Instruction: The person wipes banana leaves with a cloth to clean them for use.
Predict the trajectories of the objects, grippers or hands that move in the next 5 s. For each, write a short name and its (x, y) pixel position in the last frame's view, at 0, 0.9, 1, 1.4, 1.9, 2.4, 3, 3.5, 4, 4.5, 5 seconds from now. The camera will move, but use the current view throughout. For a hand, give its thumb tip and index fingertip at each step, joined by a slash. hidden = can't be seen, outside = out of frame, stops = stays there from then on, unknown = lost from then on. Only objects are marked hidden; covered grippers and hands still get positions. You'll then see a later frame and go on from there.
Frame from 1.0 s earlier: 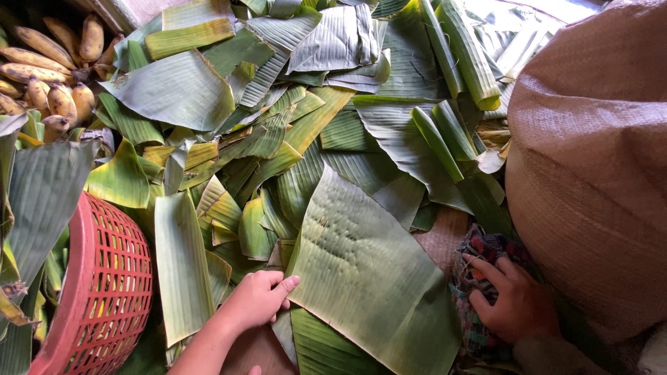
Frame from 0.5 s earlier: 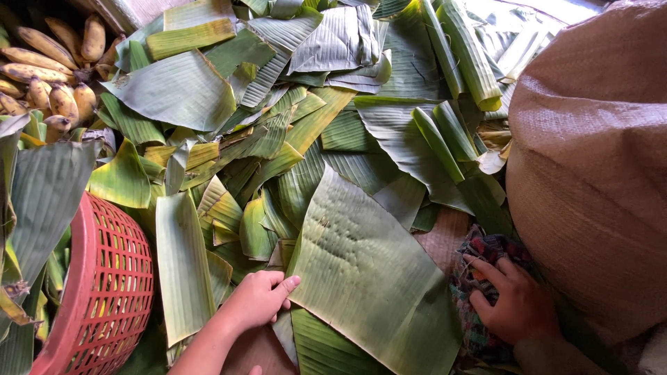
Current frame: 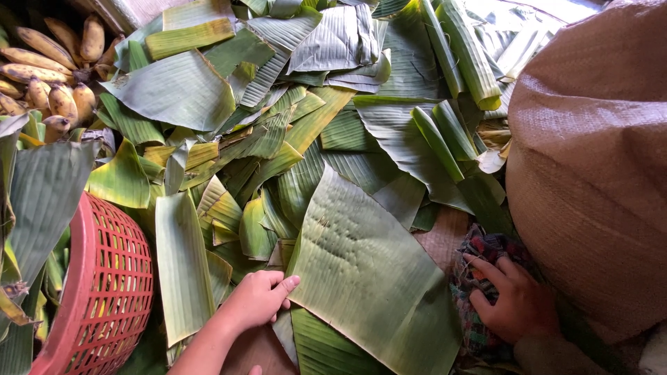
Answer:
left hand: (294, 281)/(285, 305) (285, 278)/(281, 302) (288, 281)/(280, 305) (293, 288)/(282, 311) (290, 279)/(279, 301) (290, 280)/(283, 304) (290, 279)/(278, 302) (290, 280)/(278, 305) (291, 276)/(275, 304) (281, 269)/(274, 302) (280, 273)/(272, 303)

